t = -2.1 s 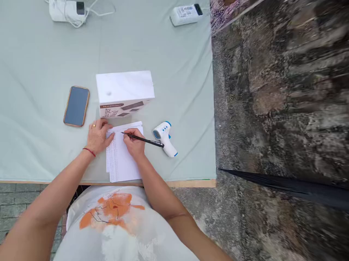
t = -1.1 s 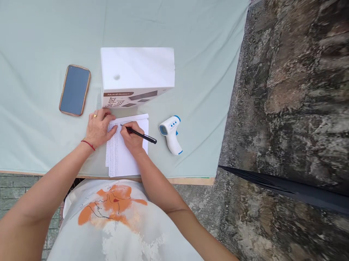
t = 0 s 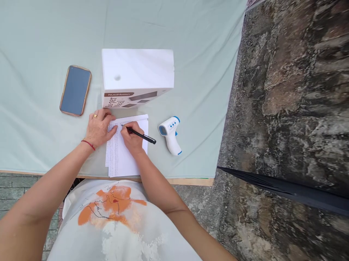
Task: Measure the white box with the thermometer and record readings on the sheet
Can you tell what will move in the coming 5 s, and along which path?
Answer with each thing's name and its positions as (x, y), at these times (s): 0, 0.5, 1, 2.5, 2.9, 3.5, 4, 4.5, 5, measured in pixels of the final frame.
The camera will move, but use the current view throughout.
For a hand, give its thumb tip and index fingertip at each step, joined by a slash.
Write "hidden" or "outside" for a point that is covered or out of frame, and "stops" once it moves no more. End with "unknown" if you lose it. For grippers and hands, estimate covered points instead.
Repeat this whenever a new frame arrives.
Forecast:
black pen: (140, 135) (142, 135) (139, 135) (132, 150) stops
white and blue infrared thermometer: (171, 134) (171, 134) (171, 134) (171, 134) (168, 128) (135, 124) (134, 124) (144, 138) (159, 129)
white Super Meal box: (137, 78) (137, 78) (137, 78) (137, 78) (132, 83) (130, 86) (129, 85) stops
left hand: (115, 126)/(114, 121) (115, 126)/(114, 121) (115, 126)/(114, 121) (106, 112)/(98, 106) (115, 108)/(102, 85) (110, 106)/(103, 90) (110, 106)/(104, 89) (110, 106)/(104, 88) (112, 110)/(97, 82)
right hand: (124, 127)/(124, 129) (124, 126)/(125, 130) (124, 126)/(126, 130) (145, 133)/(142, 122) (158, 131)/(164, 128) (128, 124)/(128, 127) (127, 125)/(126, 127) (133, 139)/(136, 137) (151, 134)/(155, 127)

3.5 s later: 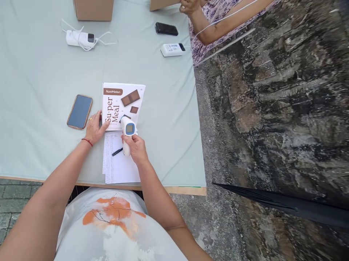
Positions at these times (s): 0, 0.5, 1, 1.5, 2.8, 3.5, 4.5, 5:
black pen: (121, 149) (121, 149) (121, 149) (121, 149) (136, 141) (131, 143) stops
white and blue infrared thermometer: (128, 133) (127, 133) (135, 142) (150, 140) (159, 146) stops
left hand: (109, 122)/(104, 111) (109, 122)/(105, 111) (110, 122)/(105, 110) (111, 125)/(100, 105) (112, 143)/(112, 139) stops
right hand: (123, 135)/(124, 139) (123, 136)/(123, 139) (128, 145)/(130, 146) (144, 144)/(147, 140) (122, 140)/(123, 139) (120, 141)/(120, 142) stops

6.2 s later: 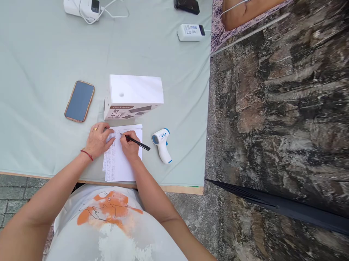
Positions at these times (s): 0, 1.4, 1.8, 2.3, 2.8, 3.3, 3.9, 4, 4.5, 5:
black pen: (136, 142) (124, 148) (124, 148) (124, 148) (124, 148) (124, 148) (124, 148) (124, 148) (155, 143) (136, 143)
white and blue infrared thermometer: (161, 144) (143, 135) (132, 128) (131, 128) (135, 132) (148, 134) (163, 143) stops
white Super Meal box: (134, 96) (125, 95) (128, 96) (128, 96) (129, 96) (131, 97) (134, 100) stops
left hand: (113, 137)/(113, 133) (111, 115)/(102, 100) (109, 114)/(104, 102) (110, 114)/(105, 101) (110, 114)/(105, 102) (115, 120)/(104, 99) (111, 118)/(104, 106) (107, 121)/(102, 112) (110, 134)/(108, 127) (111, 134)/(109, 128)
right hand: (123, 135)/(123, 137) (140, 139)/(135, 137) (128, 132)/(126, 133) (126, 132)/(124, 133) (129, 133)/(128, 134) (141, 139)/(141, 134) (139, 139)/(137, 134) (130, 139)/(125, 134) (136, 141)/(138, 143) (121, 137)/(120, 138)

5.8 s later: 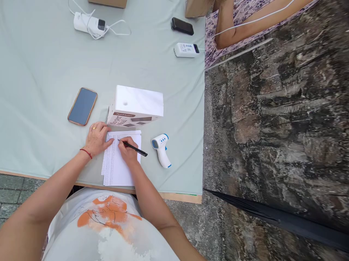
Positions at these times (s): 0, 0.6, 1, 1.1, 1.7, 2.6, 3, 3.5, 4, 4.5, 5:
white and blue infrared thermometer: (161, 149) (161, 149) (161, 149) (161, 149) (161, 149) (161, 149) (161, 149) (158, 143) (133, 132) stops
left hand: (111, 139)/(110, 133) (111, 139)/(110, 133) (111, 139)/(110, 133) (111, 139)/(110, 133) (111, 139)/(110, 133) (111, 137)/(110, 132) (108, 135)/(106, 130) (114, 124)/(108, 104) (110, 117)/(107, 108) stops
right hand: (121, 142)/(120, 144) (122, 142)/(121, 144) (123, 141)/(122, 143) (122, 142)/(122, 143) (122, 142)/(122, 143) (142, 139)/(135, 131) unknown

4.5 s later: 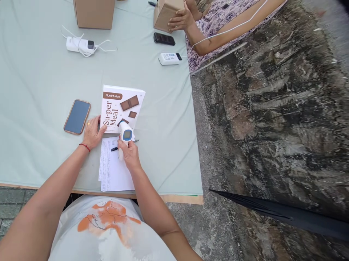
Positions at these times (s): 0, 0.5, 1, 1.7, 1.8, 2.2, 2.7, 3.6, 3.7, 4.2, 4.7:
black pen: (117, 148) (117, 148) (117, 148) (117, 148) (117, 148) (117, 148) (142, 154) (127, 152) stops
white and blue infrared thermometer: (125, 138) (124, 138) (135, 143) (152, 143) (156, 146) (157, 151) stops
left hand: (106, 126)/(103, 117) (106, 126)/(103, 116) (106, 126)/(104, 116) (108, 128)/(100, 112) (108, 128)/(100, 112) (106, 127)/(102, 118) (107, 144)/(105, 136) stops
right hand: (118, 140)/(118, 142) (118, 140)/(118, 141) (126, 147)/(128, 148) (145, 148)/(151, 144) (150, 149)/(157, 145) (135, 144)/(130, 140) (129, 148)/(129, 148) (117, 148)/(118, 150) stops

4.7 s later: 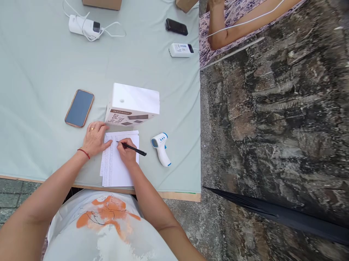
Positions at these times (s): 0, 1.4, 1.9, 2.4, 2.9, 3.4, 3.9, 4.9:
black pen: (133, 149) (134, 148) (125, 154) (121, 155) stops
white and blue infrared thermometer: (160, 148) (160, 148) (160, 148) (158, 142) (137, 135) (133, 132) (132, 135) (155, 141)
left hand: (110, 141)/(109, 130) (110, 140)/(109, 130) (108, 134)/(105, 124) (112, 125)/(107, 104) (113, 118)/(107, 108) (112, 117)/(108, 110) (113, 118)/(110, 111) (112, 122)/(101, 102)
right hand: (119, 144)/(120, 145) (121, 144)/(121, 145) (133, 147)/(127, 140) (151, 148)/(160, 141) (131, 141)/(129, 139) (129, 134)/(126, 136) (126, 134)/(125, 138) (147, 147)/(152, 142)

